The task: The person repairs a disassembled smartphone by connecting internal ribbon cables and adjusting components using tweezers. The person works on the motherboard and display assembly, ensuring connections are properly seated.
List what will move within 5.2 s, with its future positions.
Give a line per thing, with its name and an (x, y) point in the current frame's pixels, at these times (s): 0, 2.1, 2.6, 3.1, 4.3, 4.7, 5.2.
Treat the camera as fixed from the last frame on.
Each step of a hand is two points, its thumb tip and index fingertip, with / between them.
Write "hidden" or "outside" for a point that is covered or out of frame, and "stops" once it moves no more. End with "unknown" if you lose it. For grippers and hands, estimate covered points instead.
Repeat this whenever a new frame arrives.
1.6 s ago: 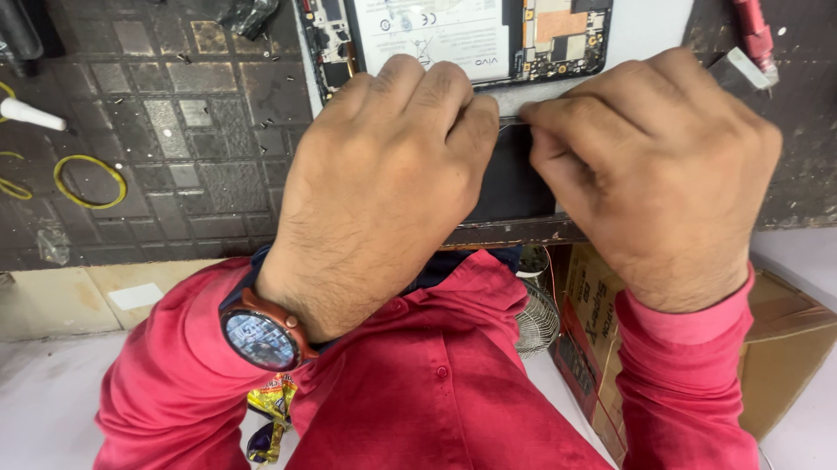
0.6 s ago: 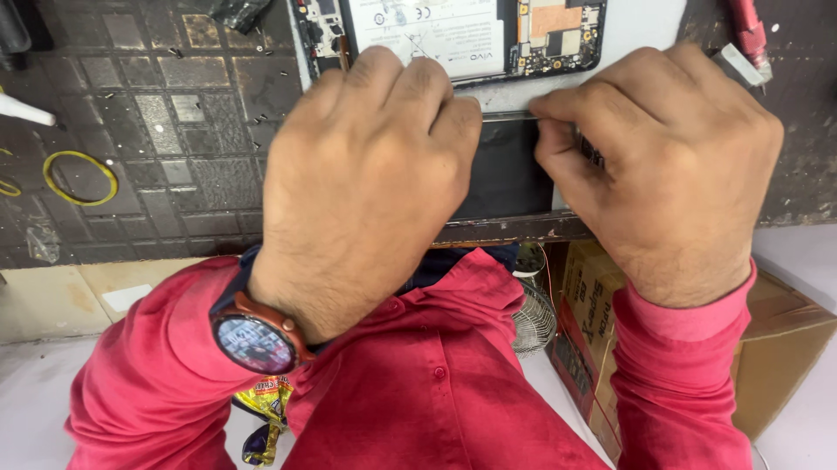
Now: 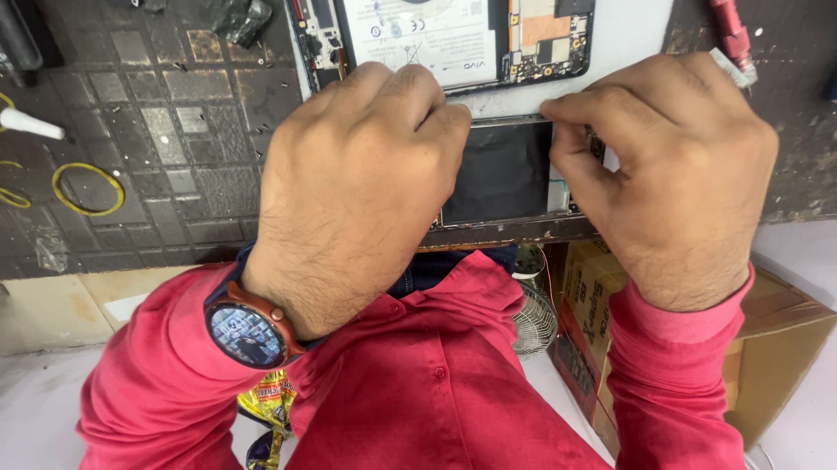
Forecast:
thin black adhesive strip: hidden hidden hidden hidden hidden (489, 130) (506, 141)
thin white antenna cable: (505, 123) (519, 113) (492, 119) hidden hidden hidden hidden
left hand: (434, 145)/(432, 135) (459, 132)/(455, 113) (443, 143)/(448, 113) (438, 146)/(446, 108) (448, 138)/(431, 136) (444, 140)/(431, 137) (441, 133)/(431, 136)

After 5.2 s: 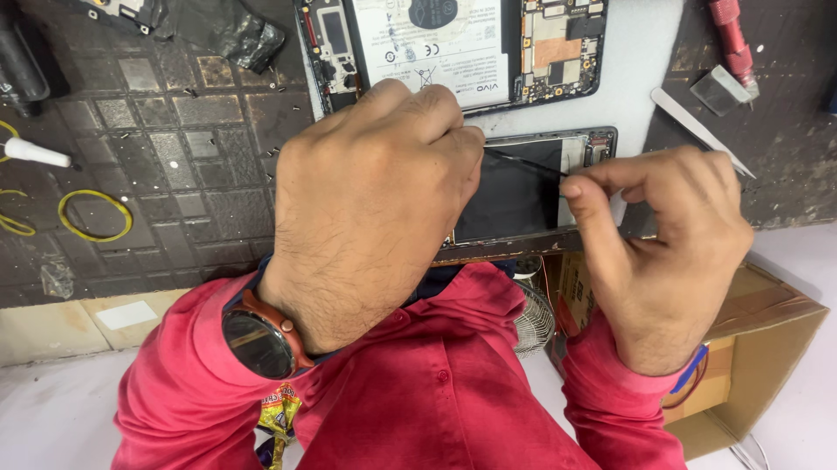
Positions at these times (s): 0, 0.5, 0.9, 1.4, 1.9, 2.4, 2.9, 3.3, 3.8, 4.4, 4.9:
thin black adhesive strip: (526, 162) (499, 166) hidden hidden hidden hidden hidden hidden hidden (667, 187) (666, 312)
thin white antenna cable: hidden hidden hidden hidden (509, 146) hidden hidden hidden (512, 145) (509, 144) (499, 170)
left hand: (464, 156)/(454, 159) (463, 160)/(450, 166) (454, 158)/(448, 157) (460, 154)/(452, 153) (459, 160)/(449, 162) (457, 165)/(449, 164) (457, 172)/(447, 170) (468, 160)/(451, 166) (467, 153)/(441, 170) (450, 185)/(466, 149) (613, 329)/(640, 283)
right hand: (567, 177)/(593, 194) (548, 189)/(572, 161) (488, 165)/(504, 149) (503, 152)/(524, 158) (529, 155)/(548, 147) (500, 156)/(517, 155) (507, 153)/(521, 154) (519, 170)/(517, 154) (561, 165)/(565, 162) (647, 186)/(677, 194) (639, 310)/(654, 287)

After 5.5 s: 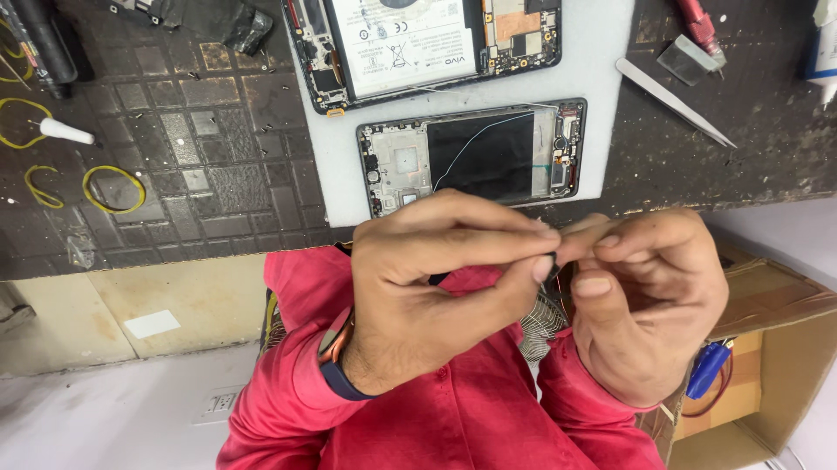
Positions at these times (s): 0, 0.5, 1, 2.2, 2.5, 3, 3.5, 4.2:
thin black adhesive strip: (555, 265) (558, 260) (530, 251) hidden hidden hidden (510, 168) hidden
thin white antenna cable: (472, 137) (472, 137) (472, 137) hidden hidden hidden (544, 162) (522, 112)
left hand: (539, 264)/(539, 237) (535, 258)/(538, 236) (518, 252)/(522, 234) (528, 156)/(572, 77) (554, 179)/(582, 126) (508, 204)/(534, 177) (526, 168)/(533, 132) (509, 133)/(503, 116)
right hand: (588, 272)/(615, 252) (541, 250)/(594, 248) (568, 250)/(601, 250) (558, 153)/(572, 138) (565, 159)/(579, 150) (564, 161)/(581, 158) (555, 162)/(572, 153) (562, 152)/(572, 153)

